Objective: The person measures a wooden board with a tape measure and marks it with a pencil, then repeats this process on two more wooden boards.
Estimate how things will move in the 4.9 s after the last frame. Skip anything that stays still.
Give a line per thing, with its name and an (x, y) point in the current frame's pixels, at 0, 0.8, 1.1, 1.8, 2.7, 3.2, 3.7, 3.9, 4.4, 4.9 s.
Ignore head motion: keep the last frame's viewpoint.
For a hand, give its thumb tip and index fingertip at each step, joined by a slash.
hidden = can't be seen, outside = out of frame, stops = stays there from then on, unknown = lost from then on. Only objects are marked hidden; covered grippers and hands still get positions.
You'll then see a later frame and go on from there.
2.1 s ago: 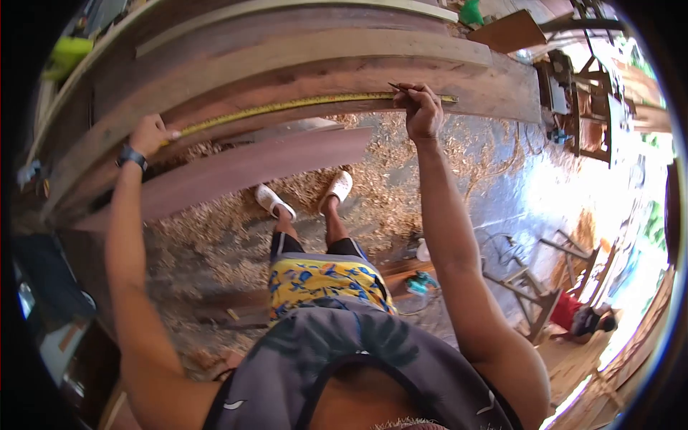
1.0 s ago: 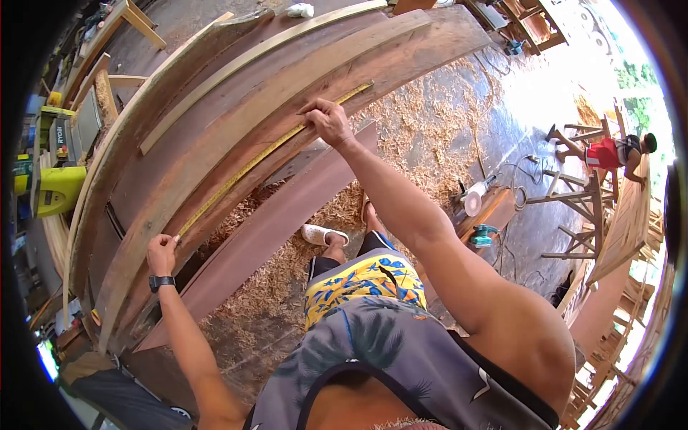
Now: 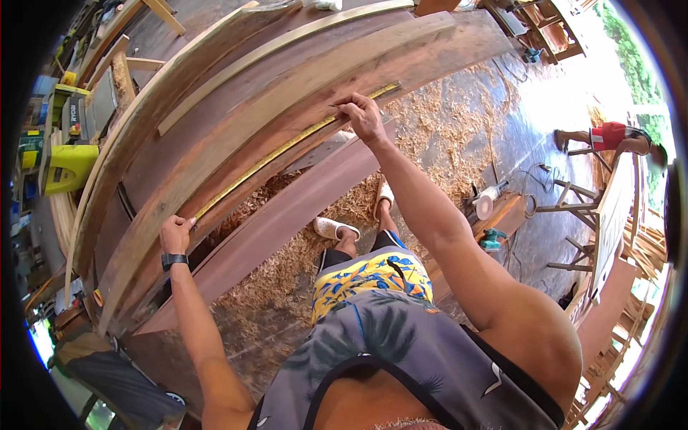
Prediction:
yellow tape measure: (275, 153) (274, 153) (268, 158) stops

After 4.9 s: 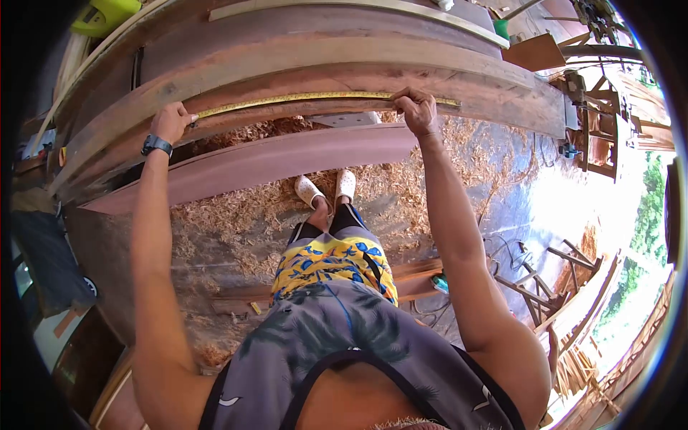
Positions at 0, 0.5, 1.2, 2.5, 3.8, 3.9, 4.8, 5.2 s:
yellow tape measure: (303, 96) (264, 99) (223, 110) (215, 110) (204, 114) stops
pencil: (392, 100) (329, 89) (288, 98) (288, 97) (296, 98) stops
left hand: (193, 116)/(183, 118) (154, 134)/(150, 133) (139, 137)/(138, 136) (136, 132)/(129, 134) (131, 138)/(125, 141) stops
right hand: (401, 100)/(395, 99) (334, 90)/(329, 89) (292, 99)/(291, 97) (293, 99)/(293, 97) (304, 93)/(298, 95) (305, 91)/(299, 94) (308, 94)/(303, 96) (310, 95)/(304, 97)

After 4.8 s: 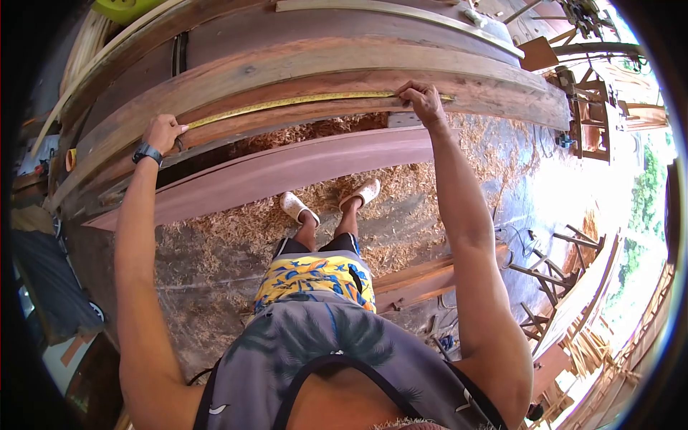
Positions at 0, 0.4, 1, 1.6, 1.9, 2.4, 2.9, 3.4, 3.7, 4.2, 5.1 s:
yellow tape measure: (298, 100) (299, 100) (298, 100) (298, 99) (297, 100) (277, 103) (272, 106) (274, 104) (278, 104) (289, 102) (240, 115)
pencil: (396, 95) (395, 96) (396, 99) (393, 96) (392, 98) hidden hidden hidden hidden (396, 89) (301, 97)
left hand: (186, 126)/(174, 131) (186, 126)/(175, 130) (186, 126)/(174, 130) (186, 126)/(174, 129) (186, 127)/(175, 130) (192, 124)/(180, 129) (184, 129)/(174, 124) (185, 126)/(176, 126) (190, 124)/(179, 126) (184, 126)/(175, 130) (132, 152)/(127, 153)
right hand: (406, 92)/(397, 93) (406, 92)/(398, 94) (406, 94)/(399, 96) (401, 95)/(394, 96) (401, 96)/(394, 97) (401, 97)/(399, 98) (406, 89)/(399, 93) (413, 90)/(405, 92) (408, 91)/(401, 93) (406, 87)/(397, 86) (303, 98)/(300, 97)

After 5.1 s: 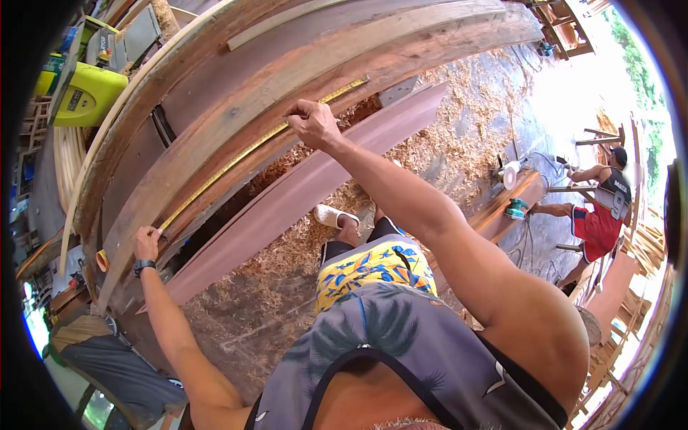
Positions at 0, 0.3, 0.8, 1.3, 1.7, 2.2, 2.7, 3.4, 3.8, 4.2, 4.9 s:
yellow tape measure: (243, 155) (242, 157) (241, 158) (238, 160) (231, 165) stops
right hand: (293, 114)/(290, 115) (295, 113)/(291, 112) (291, 113)/(286, 111) (293, 110)/(287, 110) (308, 115)/(305, 114) (304, 119)/(302, 120) (302, 121)/(301, 121) (303, 120)/(302, 121) (297, 123)/(296, 123) stops

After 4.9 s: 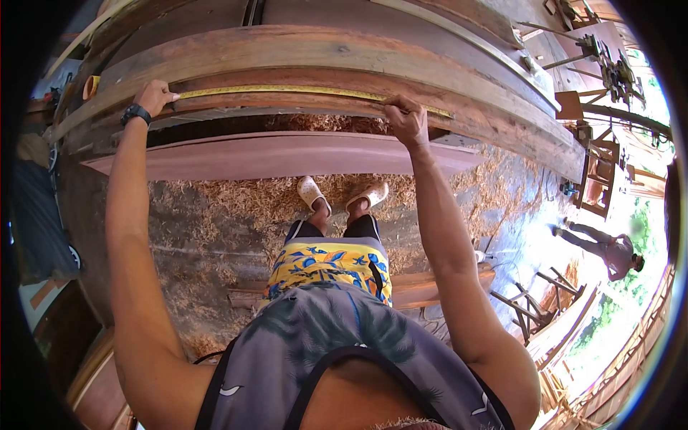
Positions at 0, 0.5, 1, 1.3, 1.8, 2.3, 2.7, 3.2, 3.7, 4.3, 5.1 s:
yellow tape measure: (297, 89) (314, 90) (333, 93) (336, 91) (331, 92) (324, 89) stops
pencil: (384, 103) (409, 120) (449, 111) (469, 107) (458, 112) stops
left hand: (177, 95)/(163, 96) (176, 95)/(164, 97) (169, 91)/(170, 83) (162, 98)/(155, 95) (168, 96)/(159, 93) (172, 97)/(160, 95) (172, 98)/(161, 95) (173, 98)/(162, 97) (172, 99)/(159, 96) (171, 94)/(168, 87) (175, 94)/(164, 96)
right hand: (389, 107)/(386, 106) (412, 124)/(408, 118) (465, 120)/(466, 114) (457, 116)/(459, 109) (458, 116)/(457, 107) (454, 114)/(456, 106) (454, 114)/(456, 107) (454, 115)/(456, 107) (453, 115)/(454, 107) (458, 118)/(457, 108) (454, 112)/(454, 105)

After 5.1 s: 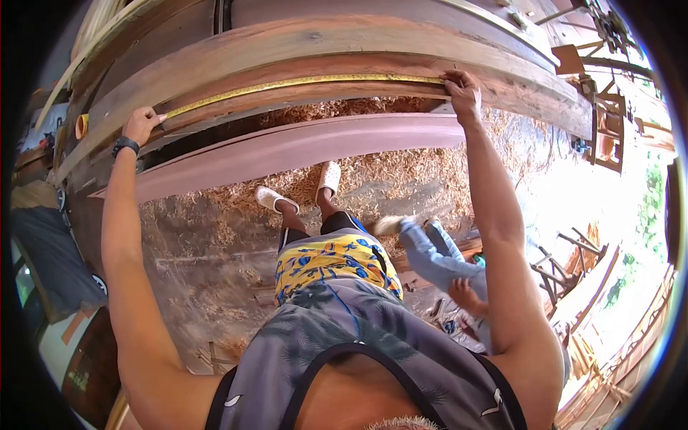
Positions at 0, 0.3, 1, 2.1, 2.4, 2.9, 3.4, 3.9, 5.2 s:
yellow tape measure: (299, 81) (294, 84) (275, 82) (285, 80) (284, 82) (248, 99) (249, 99) (245, 91) (219, 87)
pencil: (445, 77) hidden hidden (447, 79) (446, 80) (390, 59) (369, 75) (366, 74) (375, 59)
left hand: (161, 115)/(151, 120) (165, 119)/(157, 121) (155, 126)/(148, 119) (157, 109)/(149, 113) (156, 117)/(150, 116) (146, 125)/(141, 126) (144, 125)/(139, 126) (142, 124)/(138, 125) (134, 110)/(128, 112)
right hand: (446, 80)/(445, 72) (447, 82)/(447, 75) (448, 83)/(447, 74) (449, 76)/(449, 68) (448, 81)/(446, 71) (389, 73)/(383, 64) (368, 77)/(363, 68) (365, 75)/(361, 67) (369, 76)/(367, 71)

